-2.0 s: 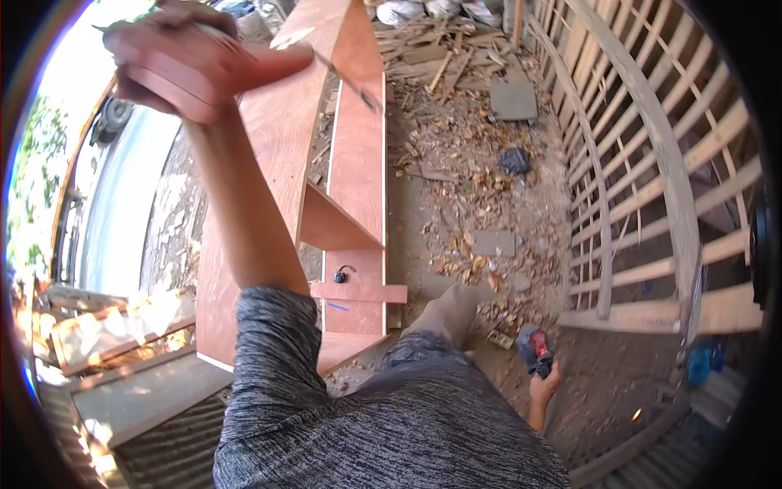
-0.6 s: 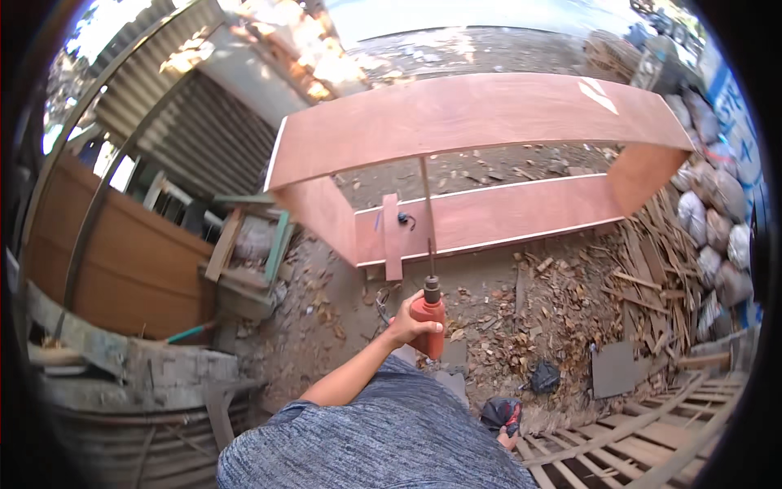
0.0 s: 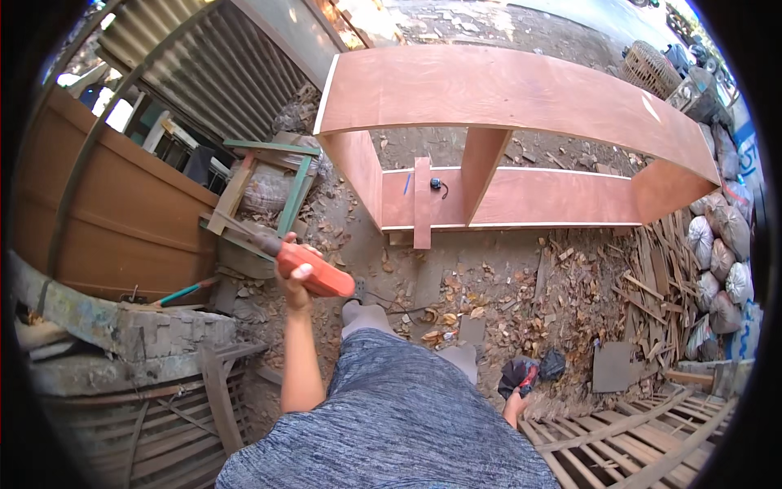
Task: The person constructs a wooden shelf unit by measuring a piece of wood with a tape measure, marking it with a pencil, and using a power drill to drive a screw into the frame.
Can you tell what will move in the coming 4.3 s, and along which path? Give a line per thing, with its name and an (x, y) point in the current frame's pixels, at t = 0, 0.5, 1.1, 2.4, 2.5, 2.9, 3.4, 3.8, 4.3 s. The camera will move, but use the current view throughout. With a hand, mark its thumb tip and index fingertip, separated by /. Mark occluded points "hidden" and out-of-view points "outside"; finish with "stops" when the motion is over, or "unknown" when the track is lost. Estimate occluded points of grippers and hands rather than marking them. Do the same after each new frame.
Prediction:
orange power drill: (312, 271) (207, 190) (180, 214) (222, 177) (231, 159) (253, 129) (288, 104) (285, 65) (339, 53)
black plastic bag with red lining: (518, 377) (445, 385) (382, 385) (350, 199) (349, 191) (360, 161) (366, 152) stops
left hand: (305, 267)/(291, 234) (209, 193)/(210, 176) (185, 208)/(194, 177) (232, 188)/(241, 179) (238, 172)/(246, 165) (261, 144)/(270, 139) (300, 111)/(305, 112) (299, 78)/(305, 76) (342, 64)/(349, 66)
right hand: (517, 387)/(526, 389) (427, 386)/(442, 394) (351, 391)/(361, 396) (323, 175)/(324, 177) (327, 166)/(331, 169) (336, 134)/(346, 134) (292, 124)/(306, 111) (289, 85)/(303, 65) (351, 54)/(376, 49)

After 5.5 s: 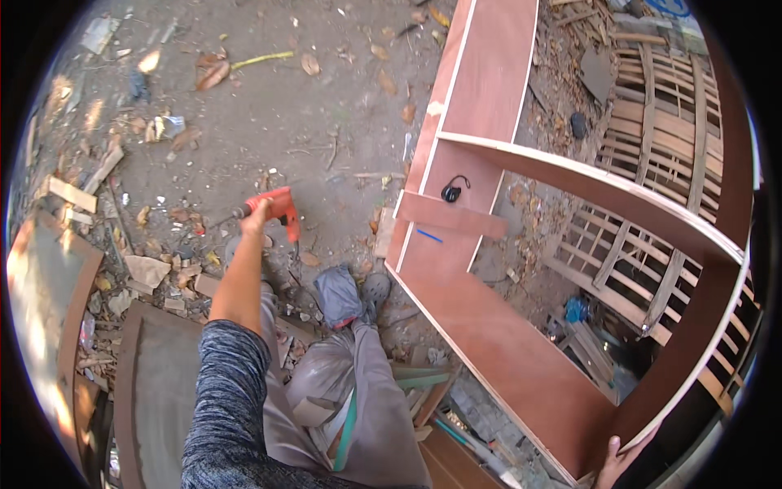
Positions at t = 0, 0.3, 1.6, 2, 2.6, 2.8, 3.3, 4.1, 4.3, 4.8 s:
black tape measure: (451, 193) (451, 193) (451, 194) (420, 219) (374, 229) (302, 237) (229, 196) (221, 132) stops
blue pencil: (429, 236) (429, 236) (456, 188) (429, 217) (382, 225) (307, 232) (224, 187) (182, 202) (181, 288) (190, 378)
narrow plywood strip: (451, 216) (451, 216) (451, 216) (458, 217) (424, 217) (380, 206) (290, 112) (268, 74) stops
left hand: (270, 201)/(260, 203) (256, 194)/(248, 196) (447, 203)/(451, 183) (411, 228)/(423, 208) (368, 239)/(377, 217) (301, 247)/(303, 223) (242, 198)/(222, 180) (202, 197)/(177, 207) (185, 290)/(182, 293) (194, 385)/(197, 383)
right hand: (617, 440)/(661, 417) (620, 448)/(656, 436) unknown

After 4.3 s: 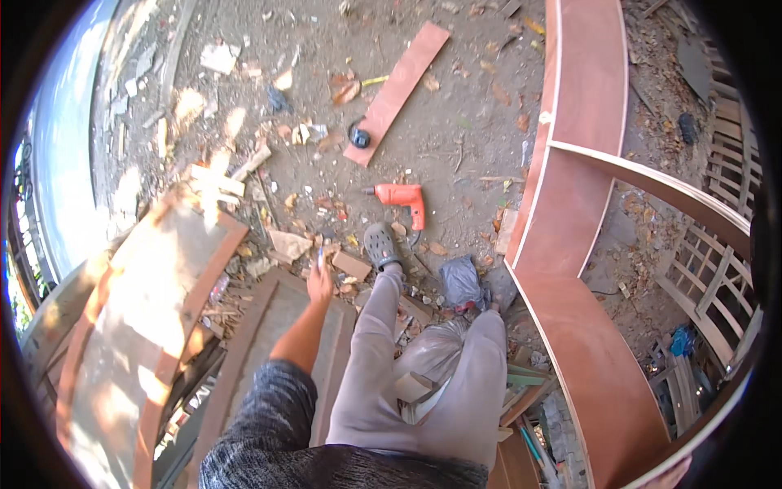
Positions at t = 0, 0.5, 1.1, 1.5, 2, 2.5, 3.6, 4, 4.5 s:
blue pencil: (321, 259) (313, 329) (270, 277) (222, 210) outside hidden outside outside outside
left hand: (326, 260)/(322, 263) (315, 336)/(318, 336) (276, 286)/(281, 284) (231, 221)/(227, 213) outside unknown
right hand: (679, 453)/(690, 453) (681, 451)/(679, 443) (673, 448)/(669, 442) (678, 454)/(673, 451) (679, 469)/(681, 459) (115, 201)/(167, 195) unknown

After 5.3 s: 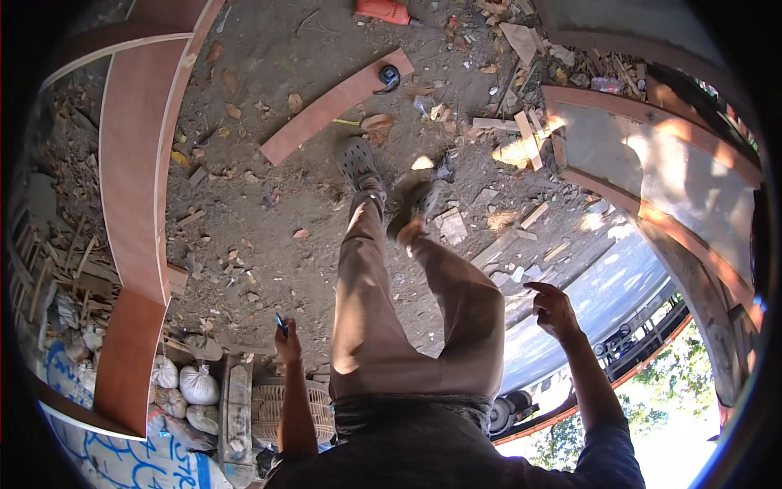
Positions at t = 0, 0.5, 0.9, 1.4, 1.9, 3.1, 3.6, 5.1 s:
black tape measure: (389, 76) (389, 76) (389, 76) (389, 76) (389, 76) (389, 76) (389, 76) (362, 62)
blue pencil: (281, 324) (289, 324) (286, 343) (309, 346) hidden hidden (265, 93) (205, 139)
narrow plywood strip: (335, 104) (335, 104) (335, 104) (335, 104) (335, 104) (335, 104) (335, 104) (220, 127)
left hand: (292, 320)/(292, 320) (298, 320)/(299, 320) (295, 340)/(296, 340) (319, 343)/(317, 344) (330, 361)/(332, 353) (321, 372)/(328, 372) (267, 101)/(266, 106) (227, 151)/(206, 137)
right hand: (543, 309)/(544, 309) (548, 316)/(546, 318) (534, 311)/(530, 312) (508, 320)/(504, 306) (511, 335)/(503, 331) (478, 178)/(477, 171) (390, 51)/(385, 39) (364, 70)/(353, 57)

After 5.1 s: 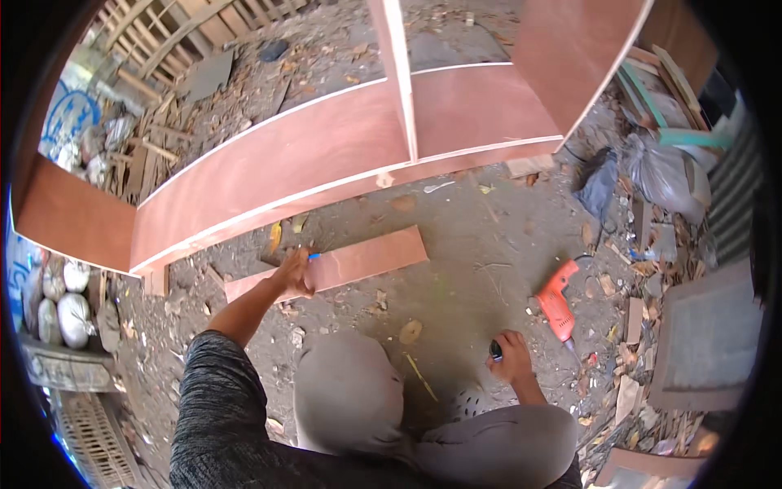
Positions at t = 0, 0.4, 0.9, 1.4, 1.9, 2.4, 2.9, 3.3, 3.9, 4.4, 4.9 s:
black plastic bag with red lining: (598, 183) (598, 183) (598, 183) (596, 183) (571, 193) (546, 236) (537, 236) (544, 239) (536, 237) (533, 246) (530, 245)
black tape measure: (497, 350) (480, 333) stops
blue pencil: (312, 257) (295, 251) (401, 220) (446, 225) (456, 223) stops
left hand: (312, 291)/(313, 256) (298, 269)/(296, 258) (389, 246)/(394, 233) (442, 241)/(437, 224) (545, 211)/(533, 199) (530, 234)/(528, 231) (516, 230)/(515, 225) (538, 258)/(542, 253) (526, 264)/(526, 236) (520, 270)/(512, 252) (518, 272)/(509, 259)
right hand: (493, 360)/(497, 339) (492, 339)/(482, 318) (549, 271)/(540, 251) (601, 169)/(611, 169) (579, 221)/(581, 217) (561, 224)/(555, 216) (549, 267)/(546, 251) (553, 263)/(545, 250) (539, 268)/(534, 256) (540, 265)/(540, 260) (534, 252)/(535, 254)

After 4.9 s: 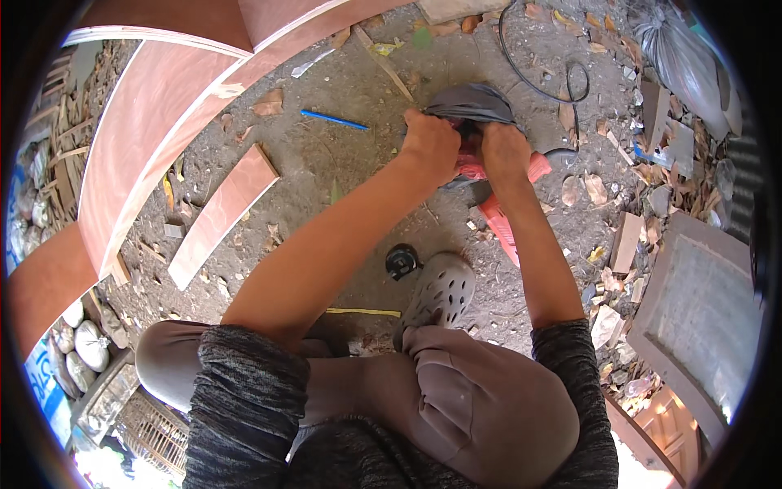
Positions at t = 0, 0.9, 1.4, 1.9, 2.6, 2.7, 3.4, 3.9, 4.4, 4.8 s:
orange power drill: (499, 222) (499, 222) (499, 222) (508, 220) (638, 251) (677, 267) (572, 207) (552, 188) (544, 188) (546, 186)
black plastic bag with red lining: (469, 128) (499, 124) stops
small screw: hidden hidden (463, 196) hidden hidden hidden (453, 73) (439, 38) (419, 41) (430, 35)
left hand: (452, 170)/(438, 149) (449, 159)/(479, 158) (454, 181)/(470, 192) (468, 124)/(474, 139) (367, 142)/(382, 151) (358, 136)/(374, 144) (439, 65)/(451, 73) (424, 27)/(431, 40) (399, 32)/(410, 40) (418, 33)/(428, 41)
right hand: (483, 132)/(485, 133) (466, 191)/(471, 174) (467, 213)/(473, 194) (521, 192)/(514, 180) (681, 276)/(672, 256) (696, 314)/(685, 273) (584, 266)/(575, 226) (575, 246)/(560, 213) (568, 247)/(549, 215) (577, 242)/(541, 220)

